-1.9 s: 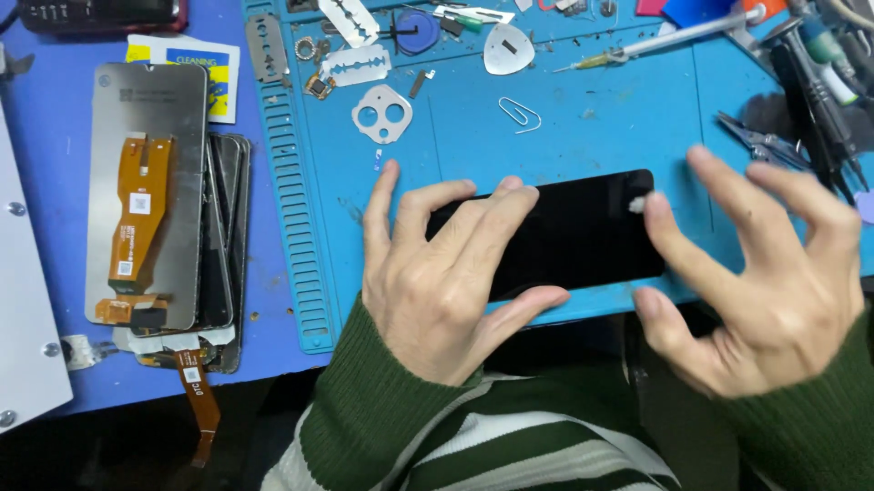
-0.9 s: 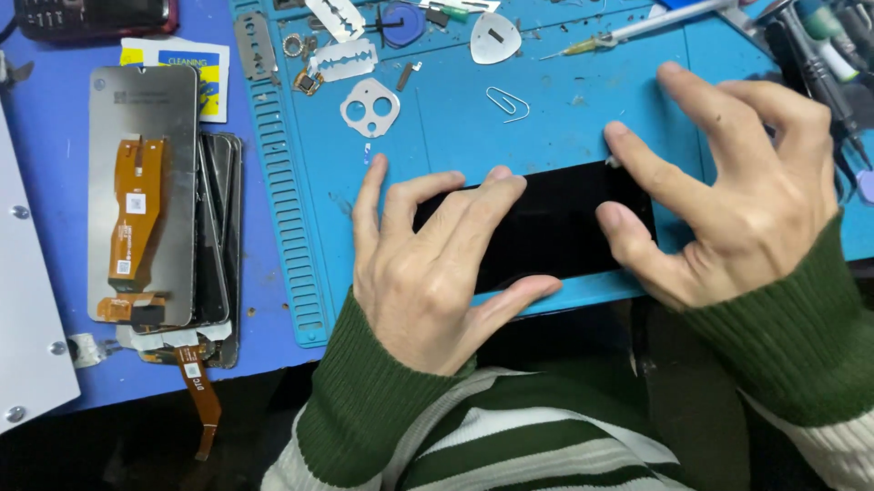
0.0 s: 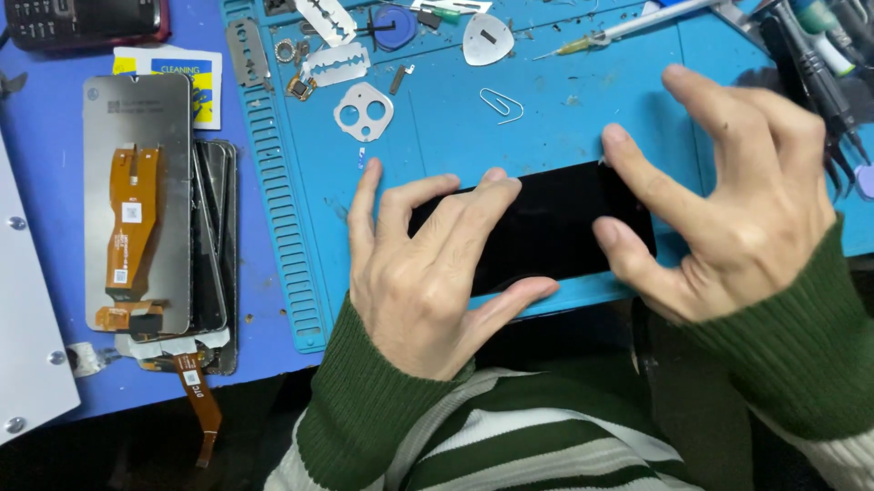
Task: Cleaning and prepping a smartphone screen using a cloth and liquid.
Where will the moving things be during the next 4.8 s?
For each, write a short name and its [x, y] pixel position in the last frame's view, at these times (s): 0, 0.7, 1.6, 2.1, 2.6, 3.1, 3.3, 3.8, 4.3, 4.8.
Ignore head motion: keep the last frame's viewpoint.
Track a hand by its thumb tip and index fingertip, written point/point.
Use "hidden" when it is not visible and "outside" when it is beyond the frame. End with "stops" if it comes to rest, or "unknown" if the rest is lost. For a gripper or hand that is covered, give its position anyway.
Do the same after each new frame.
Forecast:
small white wad of cleaning cloth: [603, 170] [599, 166] [618, 154] [629, 147] [622, 147] [631, 165] [635, 172] [636, 177] [635, 165] [633, 152]
right hand: [611, 232]/[619, 147] [614, 229]/[608, 151] [625, 230]/[616, 149] [626, 214]/[608, 146] [618, 214]/[597, 150] [636, 227]/[620, 155] [671, 255]/[648, 173] [659, 273]/[642, 181] [635, 250]/[626, 160] [614, 221]/[600, 143]

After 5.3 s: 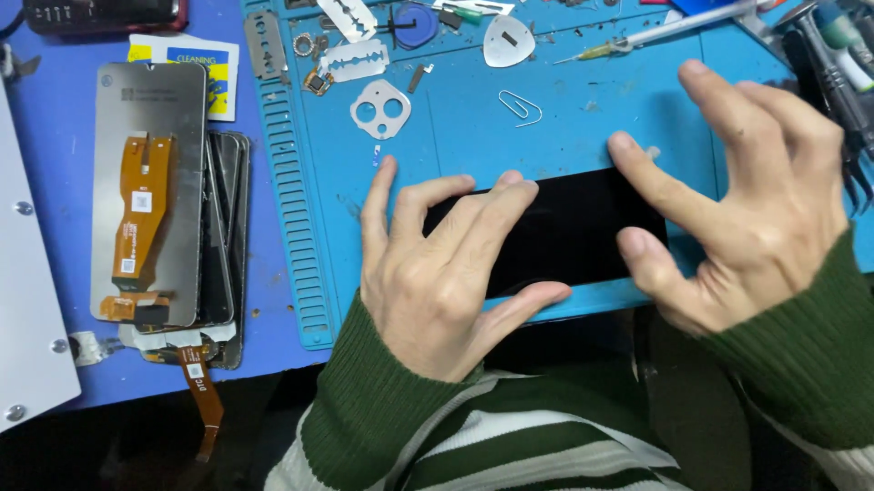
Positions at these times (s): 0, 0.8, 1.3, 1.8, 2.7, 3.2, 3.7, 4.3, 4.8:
small white wad of cleaning cloth: [653, 153] [637, 151] [661, 172] [666, 170] [653, 206] [654, 202] [652, 200] [652, 213] [660, 225]
right hand: [627, 236]/[620, 140] [617, 243]/[609, 154] [693, 251]/[673, 174] [680, 170]/[692, 151] [665, 283]/[665, 210] [666, 272]/[665, 203] [661, 271]/[663, 200] [662, 287]/[662, 217] [682, 307]/[672, 227]

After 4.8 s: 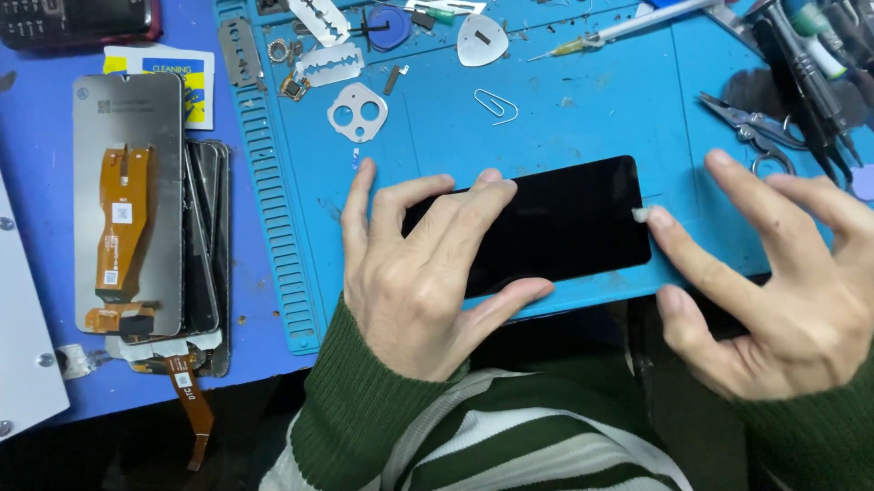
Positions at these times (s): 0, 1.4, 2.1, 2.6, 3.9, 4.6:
small white wad of cleaning cloth: [642, 214] [615, 200] [613, 216] [614, 216] [638, 193] [635, 215]
right hand: [667, 295]/[653, 216] [633, 259]/[626, 187] [640, 299]/[622, 223] [624, 303]/[625, 219] [655, 228]/[650, 181] [652, 289]/[642, 214]

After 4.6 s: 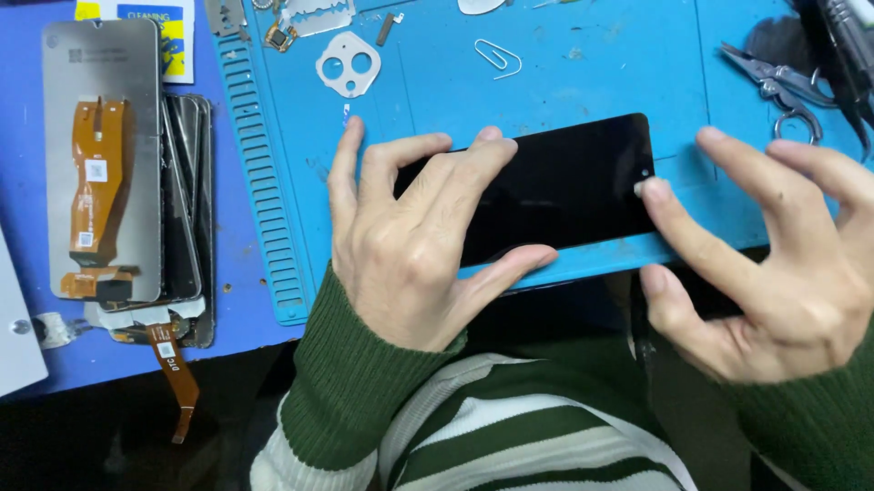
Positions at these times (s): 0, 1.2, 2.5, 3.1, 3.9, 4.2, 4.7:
black smartphone screen with metal back and orange flex cable: [524, 195] [535, 189] [539, 197] [547, 192] [532, 188] [547, 191] [580, 220]
small white wad of cleaning cloth: [640, 188] [644, 173] [646, 207] [640, 215] [624, 259] [635, 265] [665, 246]
left hand: [563, 245]/[505, 146] [563, 235]/[506, 139] [561, 243]/[511, 151] [567, 244]/[516, 159] [550, 244]/[505, 156] [560, 245]/[515, 158] [570, 241]/[561, 172]
right hand: [656, 267]/[648, 187] [646, 223]/[659, 152] [653, 292]/[662, 212] [646, 287]/[652, 201] [647, 327]/[640, 236] [640, 293]/[649, 255] [683, 249]/[691, 194]

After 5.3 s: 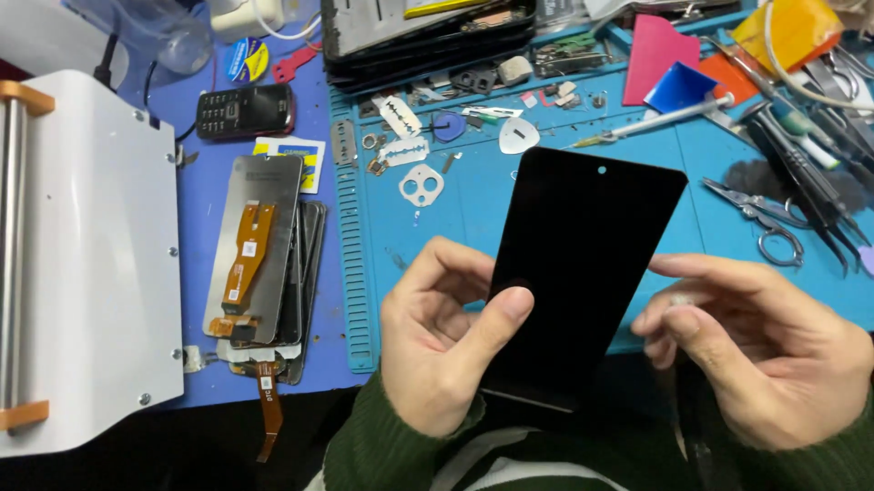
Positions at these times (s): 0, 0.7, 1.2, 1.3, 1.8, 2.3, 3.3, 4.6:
black smartphone screen with metal back and orange flex cable: [576, 277] [584, 311] [603, 328] [606, 329] [596, 302] [609, 277] [597, 269] [715, 365]
small white wad of cleaning cloth: [680, 300] hidden hidden hidden hidden hidden [682, 265] hidden
left hand: [520, 295]/[496, 283] [537, 333]/[503, 325] [533, 334]/[510, 321] [536, 341]/[518, 325] [542, 353]/[535, 320] [551, 343]/[523, 352] [534, 322]/[528, 339] [673, 443]/[640, 430]
right hand: [670, 306]/[659, 263] [647, 313]/[639, 315] [674, 329]/[657, 330] [674, 326]/[661, 336] [670, 303]/[656, 297] [691, 264]/[680, 257] [691, 257]/[666, 246] [691, 331]/[617, 309]

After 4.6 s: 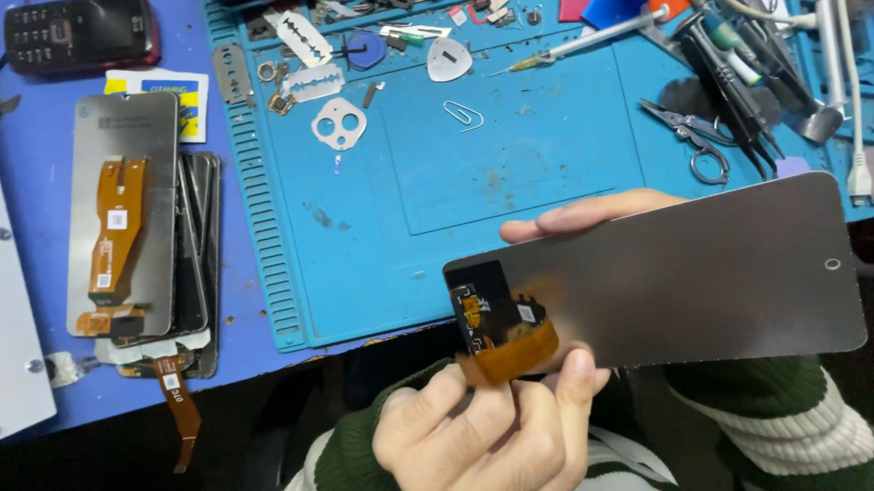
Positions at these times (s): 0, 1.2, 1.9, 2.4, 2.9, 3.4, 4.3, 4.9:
black smartphone screen with metal back and orange flex cable: [655, 284] [656, 280] [689, 264] [622, 256] [564, 250] [529, 198] [613, 267] [571, 230]
left hand: [613, 371]/[580, 363] [609, 371]/[577, 372] [554, 348]/[535, 328] [554, 490]/[514, 227] [451, 269]/[474, 191] [505, 281]/[376, 158] [434, 453]/[516, 283] [383, 274]/[355, 217]
right hand: [630, 249]/[552, 232] [664, 231]/[554, 240] [677, 204]/[581, 216] unknown

